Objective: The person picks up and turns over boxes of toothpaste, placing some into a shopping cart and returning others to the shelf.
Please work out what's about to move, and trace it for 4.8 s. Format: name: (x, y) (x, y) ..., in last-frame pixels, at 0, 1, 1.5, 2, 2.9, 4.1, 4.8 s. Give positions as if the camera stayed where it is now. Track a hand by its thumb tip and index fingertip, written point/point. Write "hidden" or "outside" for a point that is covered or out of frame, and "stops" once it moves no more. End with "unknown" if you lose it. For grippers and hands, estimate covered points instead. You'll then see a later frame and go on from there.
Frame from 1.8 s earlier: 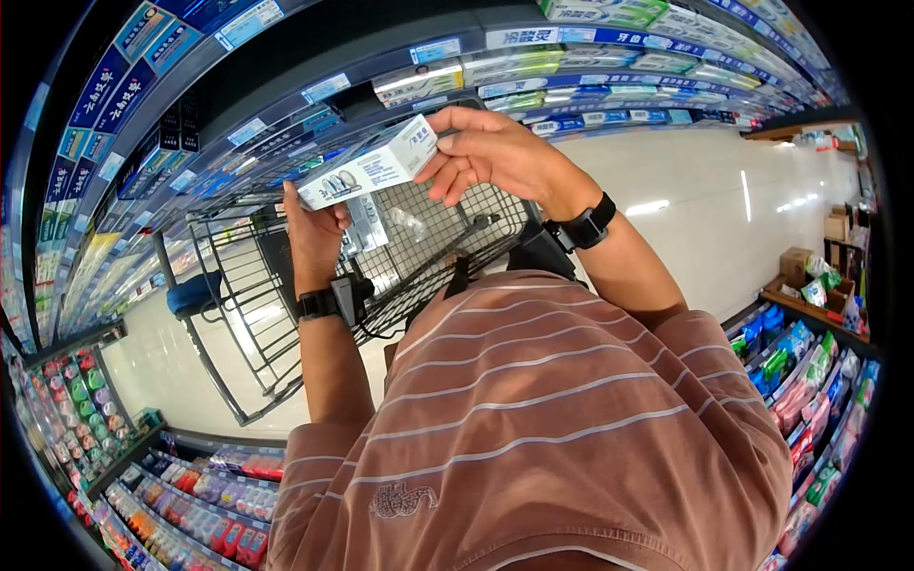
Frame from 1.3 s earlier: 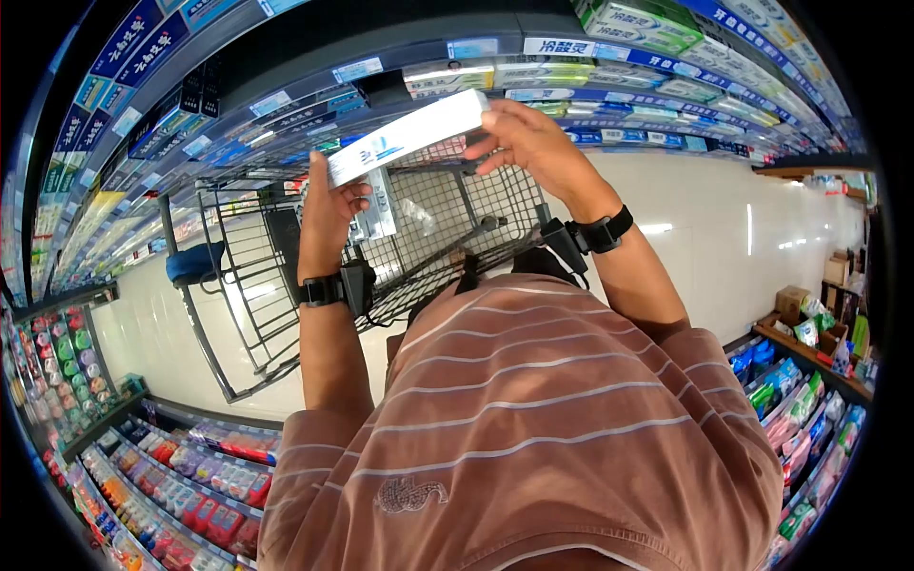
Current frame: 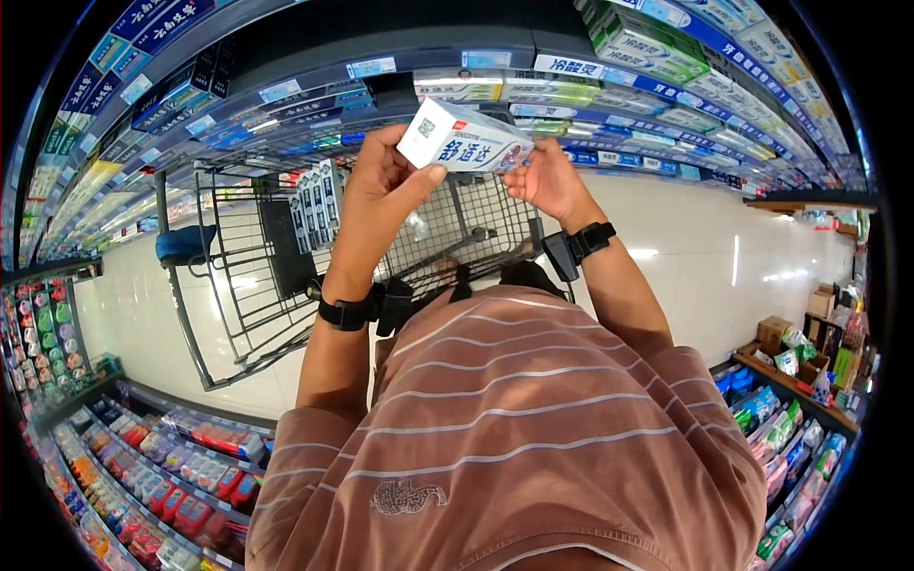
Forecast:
white Sensodyne toothpaste box: (466, 141) (469, 151) (453, 142) (438, 154) (446, 152) (453, 157) (460, 153)
left hand: (438, 170)/(416, 135) (414, 185)/(380, 129) (369, 186)/(351, 135) (356, 198)/(345, 147) (357, 189)/(342, 143) (379, 183)/(369, 150) (389, 175)/(376, 144)
right hand: (535, 139)/(502, 148) (566, 127)/(537, 106) (551, 138)/(528, 94) (532, 168)/(507, 109) (537, 167)/(512, 110) (522, 159)/(506, 126) (532, 159)/(516, 125)

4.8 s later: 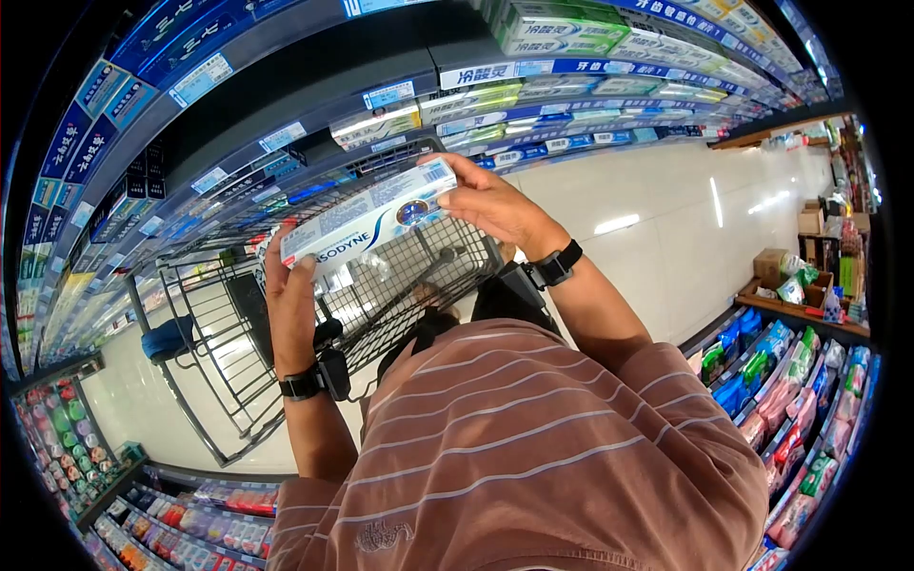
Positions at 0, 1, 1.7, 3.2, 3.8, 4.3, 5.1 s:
white Sensodyne toothpaste box: (368, 216) (388, 199) (412, 169) (414, 45) (420, 42) stops
left hand: (308, 257)/(293, 225) (286, 215)/(314, 197) (331, 199)/(325, 169) (362, 68)/(344, 51) (341, 70)/(322, 56) (288, 263)/(290, 264) (341, 280)/(349, 283)
right hand: (442, 199)/(422, 165) (467, 142)/(441, 149) (488, 140)/(472, 123) (517, 116)/(516, 90) (514, 154)/(506, 134) (452, 202)/(445, 200) (425, 241)/(423, 247)

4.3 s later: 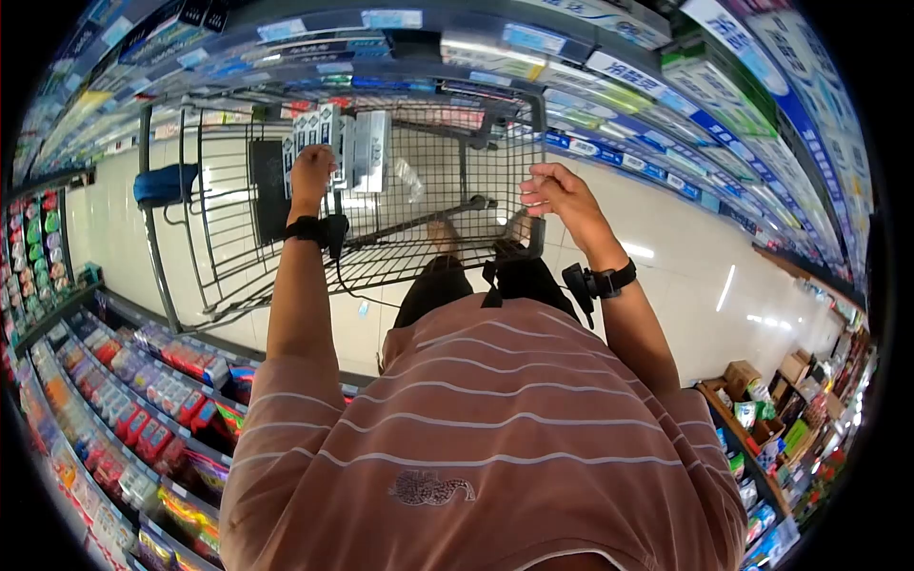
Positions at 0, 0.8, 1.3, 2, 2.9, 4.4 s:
white Sensodyne toothpaste box: (377, 151) (378, 150) (384, 144) (395, 148) (452, 138) (407, 115)
left hand: (327, 149)/(329, 151) (370, 184)/(375, 188) (399, 178)/(383, 180) (384, 170)/(388, 179) (358, 168)/(377, 144) (284, 120)/(306, 108)
right hand: (539, 179)/(530, 171) (485, 197)/(478, 200) (491, 198)/(484, 201) (499, 181)/(491, 177) (564, 101)/(534, 97) (513, 165)/(507, 113)

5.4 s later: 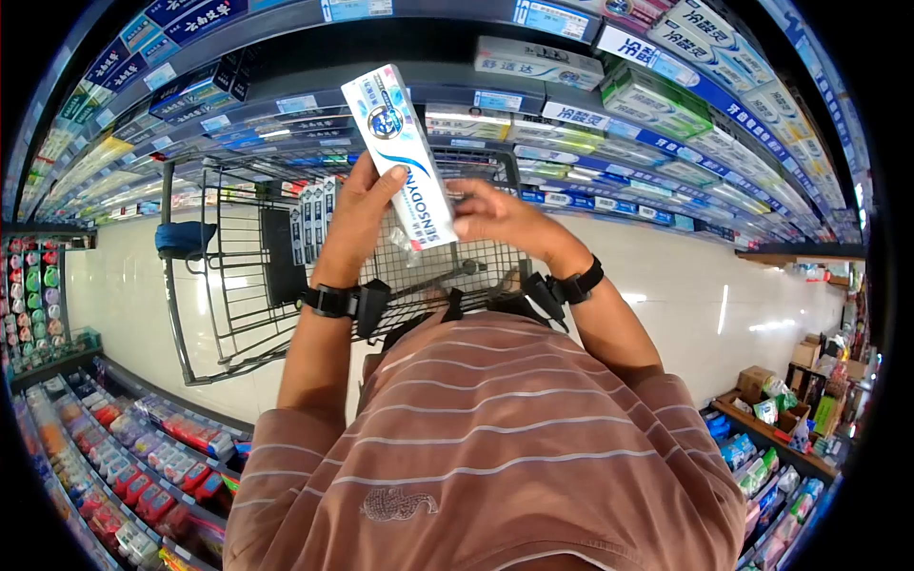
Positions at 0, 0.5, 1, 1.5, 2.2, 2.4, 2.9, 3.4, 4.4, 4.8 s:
white Sensodyne toothpaste box: (400, 157) (446, 180) (452, 170) (448, 173) (450, 164) (471, 150) (528, 79) (522, 83) (537, 85) (536, 83)
left hand: (401, 168)/(402, 149) (437, 197)/(428, 145) (390, 165)/(368, 131) (359, 173)/(388, 170) (375, 166)/(381, 146) (414, 147)/(407, 115) (490, 72)/(476, 46) (493, 75)/(477, 48) (570, 74)/(541, 44) (581, 76)/(552, 43)
right hand: (458, 224)/(450, 191) (505, 132)/(489, 137) (528, 139)/(517, 136) (530, 155)/(518, 126) (541, 156)/(531, 134) (558, 157)/(555, 130) (609, 90)/(614, 76) (598, 93)/(607, 79) (607, 120)/(617, 101) (603, 121)/(615, 100)

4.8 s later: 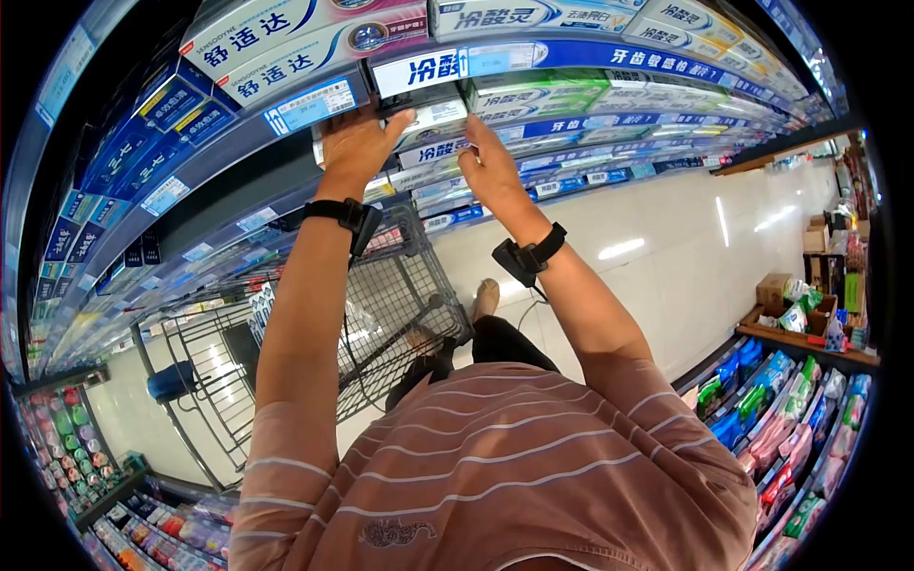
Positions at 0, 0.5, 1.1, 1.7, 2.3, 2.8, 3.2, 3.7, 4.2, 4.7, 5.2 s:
white Sensodyne toothpaste box: (309, 305) (309, 305) (309, 305) (320, 302) (326, 293) (328, 307) (333, 318) (334, 307) (329, 288) (324, 327) (300, 300)
left hand: (412, 116)/(374, 89) (400, 127)/(362, 99) (333, 318)/(323, 324) (328, 329)/(338, 331) (345, 314)/(331, 320) (315, 329)/(334, 329) (286, 347)/(327, 341) (264, 358)/(291, 337) (292, 368)/(315, 339) (263, 318)/(286, 314) (243, 331)/(263, 320)
right hand: (462, 150)/(470, 116) (467, 173)/(466, 145) (397, 293)/(391, 292) (392, 300)/(390, 303) (394, 305)/(394, 308) (383, 274)/(378, 271) (347, 245)/(342, 236) (377, 252)/(370, 258) (336, 302)/(323, 291) (313, 334)/(323, 324) (365, 282)/(351, 270)

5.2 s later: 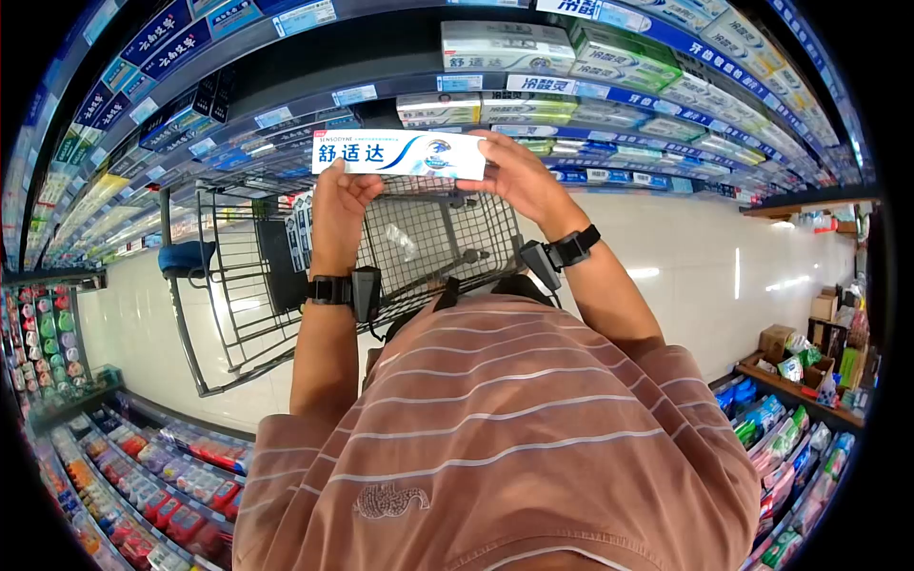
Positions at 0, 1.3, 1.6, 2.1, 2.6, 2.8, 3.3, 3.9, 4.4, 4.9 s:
white Sensodyne toothpaste box: (400, 154) (414, 156) (413, 156) (423, 143) (441, 126) (453, 116) (490, 45) (512, 42) (520, 44) (503, 36)
left hand: (332, 161)/(357, 159) (323, 163)/(345, 166) (321, 163)/(345, 165) (332, 152)/(347, 145) (357, 134)/(364, 125) (371, 122)/(369, 111) (424, 48)/(407, 34) (454, 35)/(437, 18) (464, 35)/(448, 19) (431, 71)/(410, 59)
right hand: (487, 137)/(465, 135) (494, 123)/(490, 137) (492, 123)/(491, 139) (505, 125)/(501, 130) (523, 125)/(521, 120) (534, 118)/(533, 109) (567, 58)/(563, 44) (577, 58)/(583, 40) (581, 68)/(584, 49) (578, 90)/(576, 75)

